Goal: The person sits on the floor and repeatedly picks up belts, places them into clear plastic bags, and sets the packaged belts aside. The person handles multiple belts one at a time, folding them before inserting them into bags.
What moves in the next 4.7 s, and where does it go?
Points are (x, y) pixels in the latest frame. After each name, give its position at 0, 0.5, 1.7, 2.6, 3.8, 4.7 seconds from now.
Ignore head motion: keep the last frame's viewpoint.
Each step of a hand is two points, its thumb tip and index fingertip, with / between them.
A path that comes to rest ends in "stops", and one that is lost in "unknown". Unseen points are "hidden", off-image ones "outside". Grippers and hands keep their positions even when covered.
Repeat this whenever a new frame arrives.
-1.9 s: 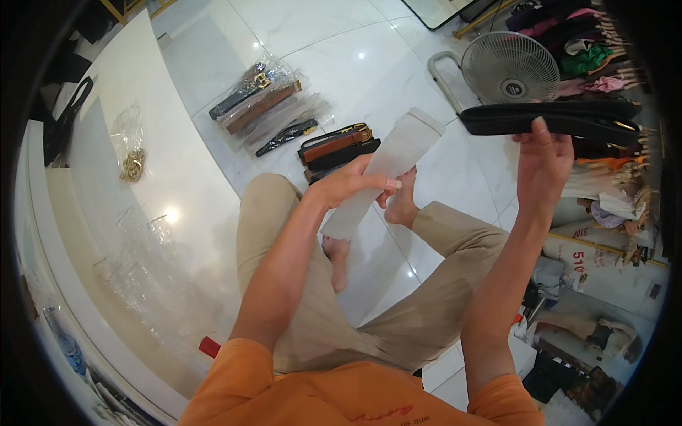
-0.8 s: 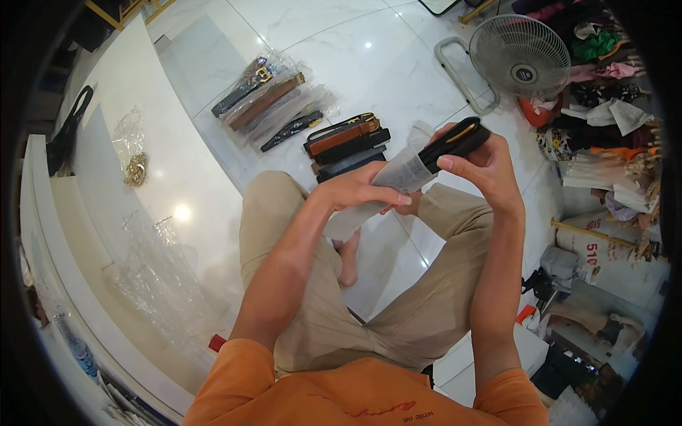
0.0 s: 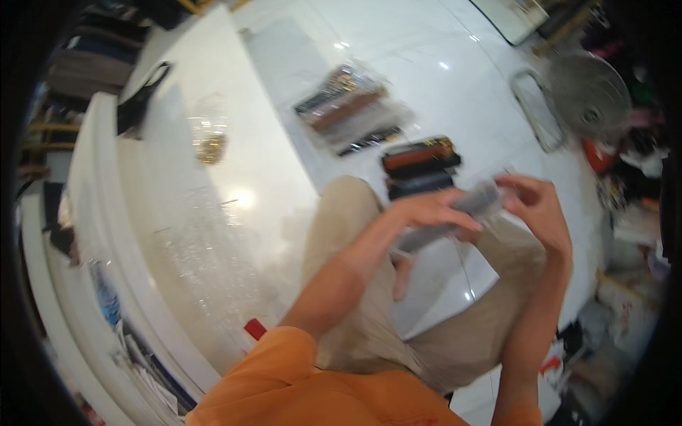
black belt with gold buckle: (448, 216) (466, 199) (352, 120) stops
frosted plastic bag: (450, 215) (471, 194) (355, 119) stops
clear plastic bag: hidden hidden hidden (220, 249) (462, 197) (463, 197)
left hand: (478, 228)/(478, 225) (477, 220)/(479, 193) (347, 112)/(338, 95) (210, 228)/(193, 220) (461, 208)/(465, 165) (471, 217)/(475, 192)
right hand: (503, 199)/(499, 188) (536, 174)/(537, 178) (510, 158)/(508, 162) (426, 145)/(428, 147) (505, 205)/(501, 193) (489, 212)/(497, 196)

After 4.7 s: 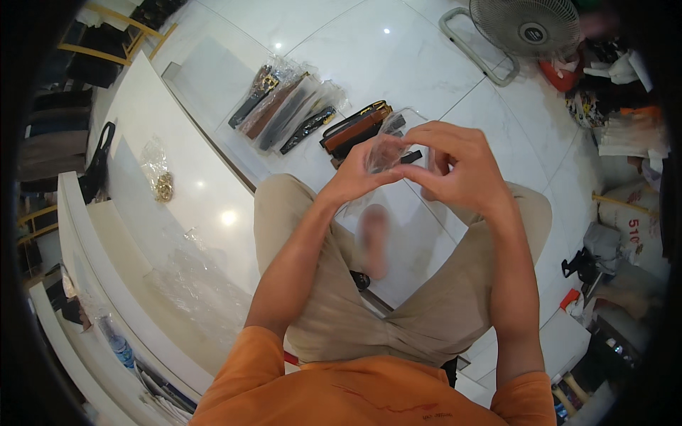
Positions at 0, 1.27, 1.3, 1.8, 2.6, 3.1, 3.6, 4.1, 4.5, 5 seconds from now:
clear plastic bag: (382, 160) (321, 117) (321, 116) (343, 115) (366, 182) (370, 174) (373, 178) (379, 148) (378, 106) (304, 106)
folded black belt: (408, 159) (408, 159) (408, 159) (405, 172) (492, 52) (397, 109) (360, 183) (366, 155) (368, 113) (301, 108)
left hand: (405, 177)/(405, 148) (364, 118)/(359, 102) (364, 119)/(359, 103) (378, 130)/(373, 111) (394, 181)/(412, 165) (393, 192)/(411, 173) (393, 188)/(408, 174) (398, 158)/(411, 150) (378, 117)/(369, 103) (282, 103)/(277, 101)
right hand: (405, 168)/(409, 148) (401, 166)/(409, 162) (402, 165)/(411, 161) (396, 182)/(402, 186) (504, 64)/(504, 48) (412, 144)/(410, 107) (406, 121)/(411, 98) (450, 69)/(442, 70) (429, 65)/(426, 74) (323, 77)/(326, 82)

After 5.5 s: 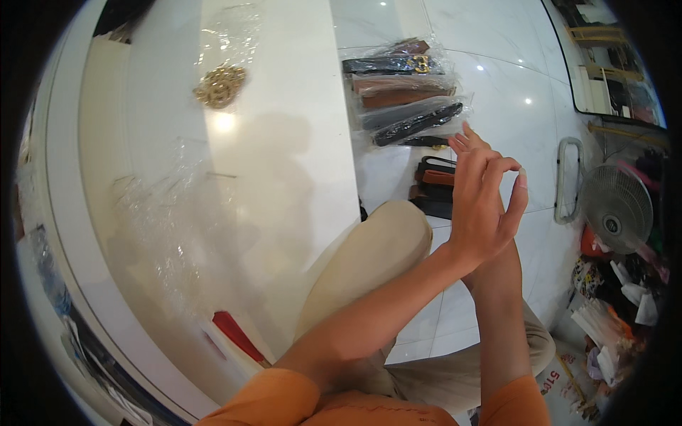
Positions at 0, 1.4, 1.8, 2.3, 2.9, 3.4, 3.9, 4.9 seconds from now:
clear plastic bag: hidden (394, 348) (498, 356) (525, 349) (522, 346) (544, 340) (540, 312) (515, 312)
left hand: (520, 180)/(515, 167) (383, 365)/(390, 348) (470, 367)/(494, 348) (501, 357)/(511, 338) (500, 348)/(496, 343) (532, 333)/(534, 349) (515, 318)/(525, 332) (493, 328)/(511, 294)
right hand: (464, 128)/(460, 134) (512, 383)/(520, 380) (493, 375)/(515, 353) (535, 359)/(566, 336) (532, 360)/(534, 355) (546, 340)/(555, 342) (546, 324)/(566, 282) (536, 315)/(544, 318)

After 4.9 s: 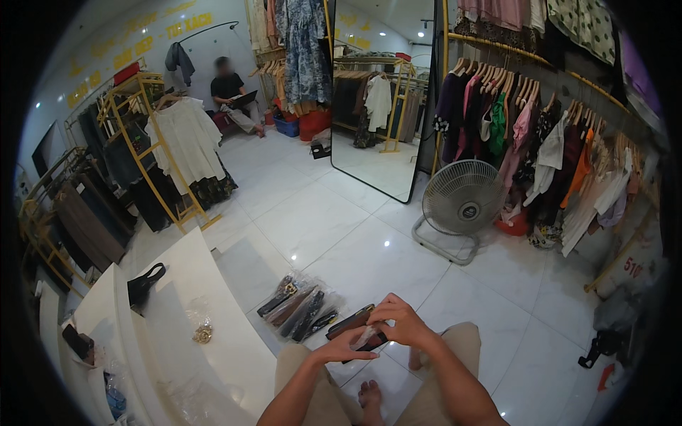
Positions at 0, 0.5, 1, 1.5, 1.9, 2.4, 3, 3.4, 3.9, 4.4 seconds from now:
clear plastic bag: (368, 337) (360, 342) (357, 346) (355, 348) (357, 349) (327, 318) (308, 313) (311, 310) (341, 327) (352, 352)
wide black belt with silver buckle: (355, 345) (355, 345) (355, 345) (355, 345) (355, 345) (355, 345) (379, 348) (389, 348) (405, 260) (376, 289)
left hand: (376, 356)/(378, 335) (375, 352)/(379, 341) (373, 355)/(388, 341) (370, 352)/(384, 336) (374, 354)/(383, 338) (336, 323)/(339, 308) (308, 312)/(324, 299) (314, 313)/(329, 301) (345, 334)/(362, 321) (364, 353)/(383, 342)
right hand: (376, 325)/(370, 320) (374, 334)/(370, 324) (368, 335)/(358, 318) (374, 340)/(372, 337) (374, 342)/(377, 340) (389, 300)/(387, 306) (378, 346)/(378, 350) (383, 349)/(383, 351) (436, 244)/(433, 236) (390, 288)/(389, 277)

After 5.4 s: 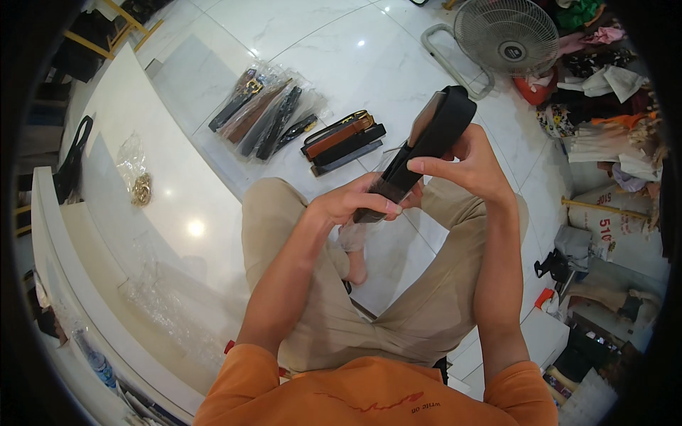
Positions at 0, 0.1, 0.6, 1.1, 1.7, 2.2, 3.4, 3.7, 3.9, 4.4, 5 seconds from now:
clear plastic bag: (373, 208) (371, 209) (367, 214) (375, 188) (376, 190) (377, 187) (382, 181) (381, 181) (380, 181) (393, 164) (367, 133)
wide black belt with silver buckle: (416, 154) (407, 160) (392, 177) (410, 154) (396, 172) (389, 177) (382, 181) (379, 183) (378, 184) (388, 173) (354, 139)
left hand: (394, 211)/(417, 192) (392, 212)/(416, 191) (393, 212)/(415, 191) (400, 184)/(403, 168) (401, 189)/(404, 172) (401, 187)/(405, 169) (400, 184)/(402, 167) (401, 183)/(403, 164) (400, 185)/(401, 169) (401, 179)/(400, 158) (362, 129)/(347, 115)
right hand: (414, 168)/(416, 142) (411, 167)/(411, 147) (399, 186)/(400, 168) (420, 155)/(421, 141) (415, 166)/(417, 159) (420, 151)/(419, 150) (424, 136)/(420, 131) (420, 133)/(420, 132) (419, 132)/(420, 132) (431, 111)/(427, 107) (393, 115)/(394, 121)

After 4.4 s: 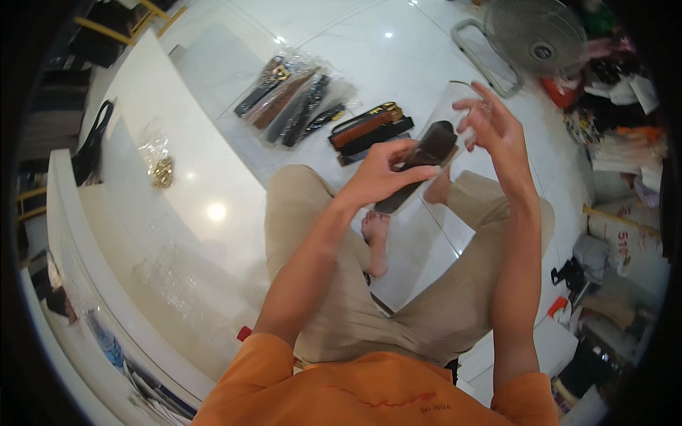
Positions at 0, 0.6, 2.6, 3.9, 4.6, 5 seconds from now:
clear plastic bag: (423, 158) (404, 124) (285, 97) stops
wide black belt with silver buckle: (418, 166) (397, 130) (284, 99) stops
frosted plastic bag: hidden hidden (226, 264) (422, 234) (421, 218) (420, 183)
left hand: (430, 174)/(430, 152) (393, 120)/(378, 105) (217, 259)/(205, 272) (403, 262)/(407, 195) (444, 210)/(444, 200) (429, 202)/(435, 188)
right hand: (465, 106)/(460, 102) (425, 107)/(425, 113) (397, 128)/(393, 140) (467, 182)/(457, 179) (464, 174)/(463, 164) (447, 169)/(451, 168)

